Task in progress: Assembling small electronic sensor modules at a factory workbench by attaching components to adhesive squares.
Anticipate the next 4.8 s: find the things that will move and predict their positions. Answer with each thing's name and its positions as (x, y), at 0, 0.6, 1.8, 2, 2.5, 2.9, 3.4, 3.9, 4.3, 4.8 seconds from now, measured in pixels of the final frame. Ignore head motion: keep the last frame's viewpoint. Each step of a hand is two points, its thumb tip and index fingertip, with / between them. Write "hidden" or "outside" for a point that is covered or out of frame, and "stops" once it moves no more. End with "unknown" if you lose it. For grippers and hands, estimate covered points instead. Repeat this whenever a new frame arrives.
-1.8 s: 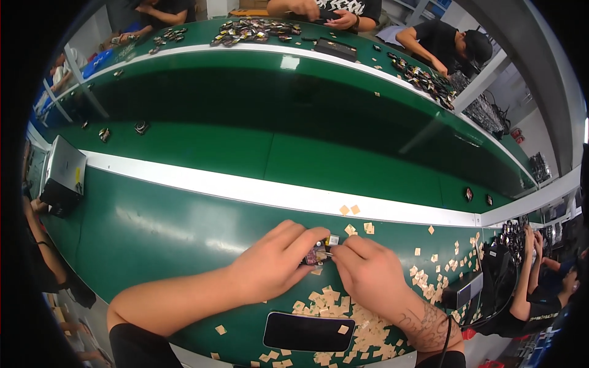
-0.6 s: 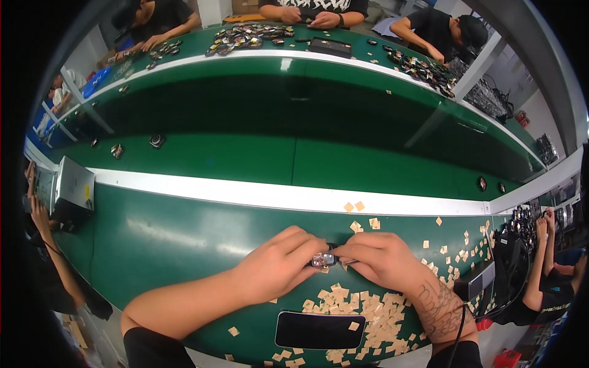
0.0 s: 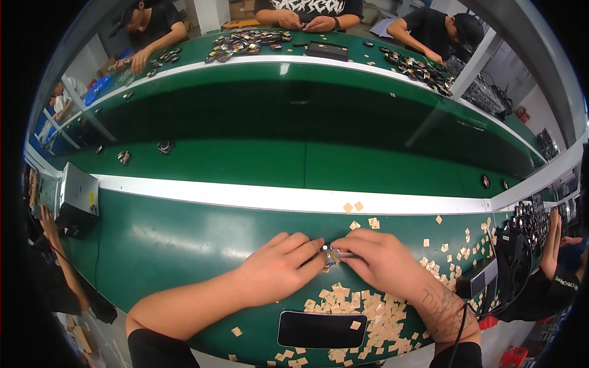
small black sensor module: (329, 256) (327, 260) (324, 255) (323, 256) (334, 242) (387, 179) stops
metal tweezers: (348, 255) (348, 259) (360, 258) (354, 256) (357, 239) (399, 189) (348, 238) hidden hidden hidden
left hand: (314, 274)/(323, 256) (318, 273)/(324, 253) (317, 276)/(324, 259) (316, 276)/(324, 260) (318, 266)/(327, 245) (297, 238)/(318, 230) (262, 217)/(270, 299) (276, 257)/(260, 339) (289, 262)/(268, 340) (289, 259)/(270, 337)
right hand: (344, 259)/(335, 245) (337, 262)/(331, 249) (350, 256)/(342, 243) (346, 257)/(340, 244) (348, 241)/(344, 227) (390, 190)/(397, 172) (356, 243)/(352, 238) (320, 294)/(327, 285) (320, 294)/(325, 282) (326, 284)/(326, 275)

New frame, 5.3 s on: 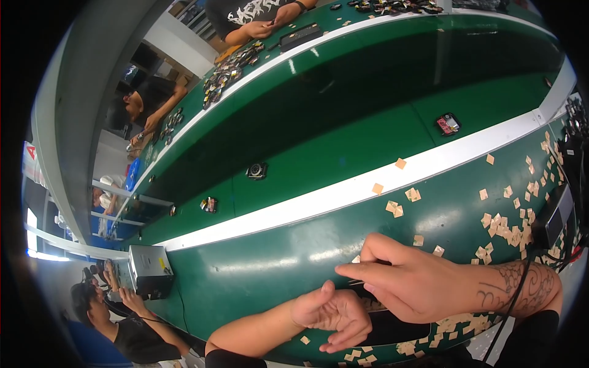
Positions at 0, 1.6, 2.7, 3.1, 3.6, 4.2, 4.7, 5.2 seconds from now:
small black sensor module: (257, 170) (257, 170) (257, 170) (303, 148) (341, 186) (336, 251) (337, 256) (339, 255)
metal tweezers: hidden hidden (372, 261) (377, 249) (383, 231) (389, 213) (386, 223) (383, 233)
left hand: (320, 273)/(327, 342) (332, 278)/(332, 336) (337, 261)/(346, 272) (305, 168)/(306, 142) (330, 188)/(341, 156) (358, 248)/(359, 212) (368, 251)/(367, 219) (366, 252)/(364, 225)
right hand: (373, 290)/(340, 273) (366, 293)/(339, 285) (375, 257)/(371, 256) (376, 237)/(372, 234) (379, 235)/(368, 219) (401, 218)/(399, 212) (399, 239)/(391, 232) (396, 238)/(392, 231)

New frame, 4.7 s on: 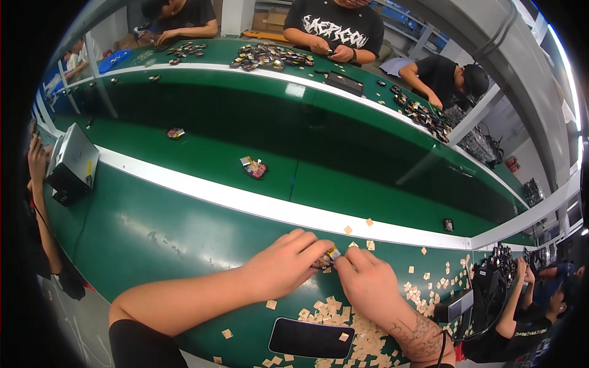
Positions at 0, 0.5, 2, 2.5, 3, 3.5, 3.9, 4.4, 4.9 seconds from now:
small black sensor module: (324, 260) (325, 260) (332, 261) (333, 267) (330, 269) (352, 267) (359, 262) (406, 204) (429, 204)
small black sensor module: (255, 168) (255, 168) (255, 168) (255, 168) (255, 168) (255, 168) (255, 168) (255, 168) (345, 191)
metal tweezers: (338, 256) (332, 263) (340, 266) (345, 266) (338, 266) (345, 258) (344, 260) (402, 216) (374, 225)
tan adhesive square: hidden hidden hidden (332, 260) (327, 259) (333, 248) (333, 252) (406, 202) (370, 212)
left hand: (315, 272)/(331, 246) (312, 272)/(326, 250) (301, 281)/(318, 269) (312, 278)/(320, 264) (312, 281)/(320, 263) (315, 276)/(328, 260) (313, 266)/(312, 256) (303, 245)/(311, 232) (331, 200)/(347, 173)
right hand: (343, 273)/(341, 264) (340, 271)/(341, 264) (336, 270)/(334, 259) (332, 270)/(330, 258) (330, 268)/(329, 263) (326, 267)/(329, 259) (328, 265)/(327, 253) (382, 211)/(386, 210) (364, 221)/(362, 231)

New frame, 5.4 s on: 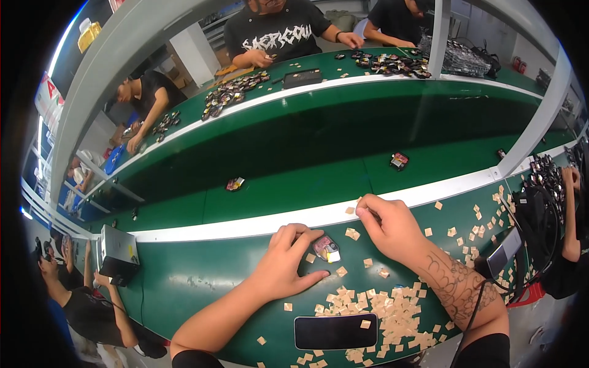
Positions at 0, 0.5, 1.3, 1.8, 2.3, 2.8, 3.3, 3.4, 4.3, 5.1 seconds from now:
small black sensor module: (325, 248) (335, 252) (333, 252) (334, 255) (326, 256) (326, 258) (321, 258) (319, 259) (309, 265) (277, 192)
metal tweezers: hidden hidden (345, 250) (350, 252) (354, 254) (355, 248) (351, 253) (349, 255) (343, 255) (342, 221)
tan adhesive square: (359, 200) (300, 252) hidden hidden (308, 262) (309, 255) (299, 262) (297, 265) (301, 264) (278, 208)
left hand: (324, 270)/(324, 235) (326, 267)/(327, 232) (327, 267)/(325, 237) (326, 271)/(329, 242) (326, 270)/(324, 242) (325, 274)/(328, 260) (326, 272)/(330, 259) (327, 273)/(330, 258) (325, 271)/(326, 251) (277, 202)/(278, 183)
right hand: (362, 213)/(361, 214) (348, 256)/(334, 248) (353, 257)/(337, 242) (353, 265)/(345, 254) (345, 256)/(337, 243) (343, 257)/(339, 247) (348, 257)/(334, 246) (346, 258)/(332, 246) (338, 257)/(334, 253) (347, 226)/(346, 225)

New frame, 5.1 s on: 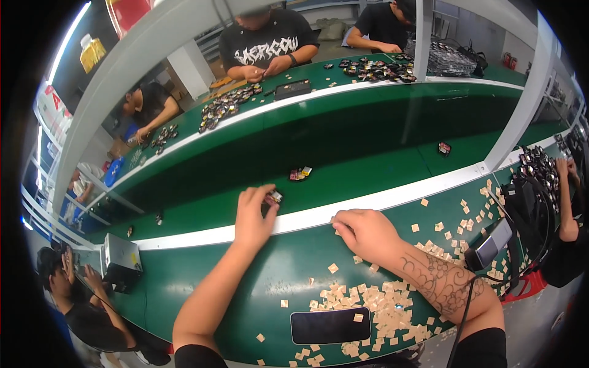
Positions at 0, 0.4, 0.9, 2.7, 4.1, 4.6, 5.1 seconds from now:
small black sensor module: (272, 197) (305, 187) (352, 174) stops
small black sensor module: (299, 174) (299, 172) (324, 258) (328, 259) (314, 264) (320, 260) (312, 251)
metal tweezers: (334, 222) (337, 214) (331, 253) (350, 246) (334, 257) (343, 242) (339, 246)
tan adhesive square: (326, 199) (333, 169) stops
left hand: (274, 207)/(273, 189) (305, 184)/(303, 158) (323, 273)/(321, 238) (325, 276)/(325, 263) (323, 275)/(320, 258) (325, 272)/(329, 254) (316, 260)/(318, 245)
right hand: (339, 226)/(339, 225) (339, 220)/(335, 215) (340, 255)/(340, 250) (340, 252)/(331, 247) (331, 258)/(329, 253) (336, 249)/(333, 238) (329, 255)/(327, 246)

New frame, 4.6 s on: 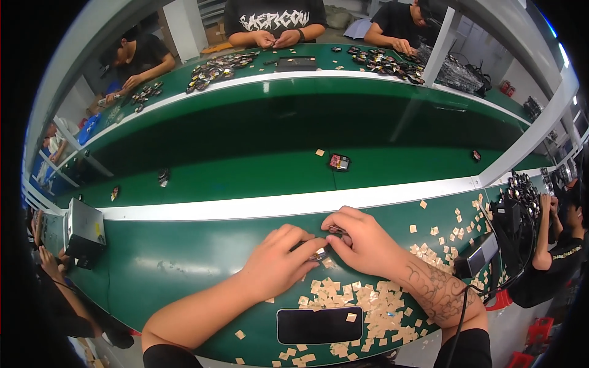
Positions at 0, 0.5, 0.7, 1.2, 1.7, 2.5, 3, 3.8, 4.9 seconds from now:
small black sensor module: (318, 253) (317, 243) (315, 241) (265, 184) (251, 172) stops
small black sensor module: (164, 178) (164, 178) (164, 178) (164, 178) (179, 166) (272, 256) (251, 261) (274, 254) (279, 255)
metal tweezers: (338, 234) (334, 238) (335, 238) (344, 212) (332, 213) (333, 249) (329, 255) (333, 252) (326, 263)
left hand: (313, 264)/(323, 246) (306, 251)/(311, 234) (304, 248)/(308, 237) (259, 181)/(255, 171) (178, 175)/(184, 158) (310, 271)/(315, 228) (313, 272)/(316, 223) (310, 274)/(313, 235) (309, 275)/(313, 243)
right hand: (329, 240)/(327, 228) (322, 246)/(321, 236) (320, 248)/(320, 236) (338, 218)/(337, 212) (330, 217)/(327, 211) (334, 254)/(325, 246) (330, 258)/(324, 251) (328, 258)/(324, 249) (328, 265)/(320, 257)

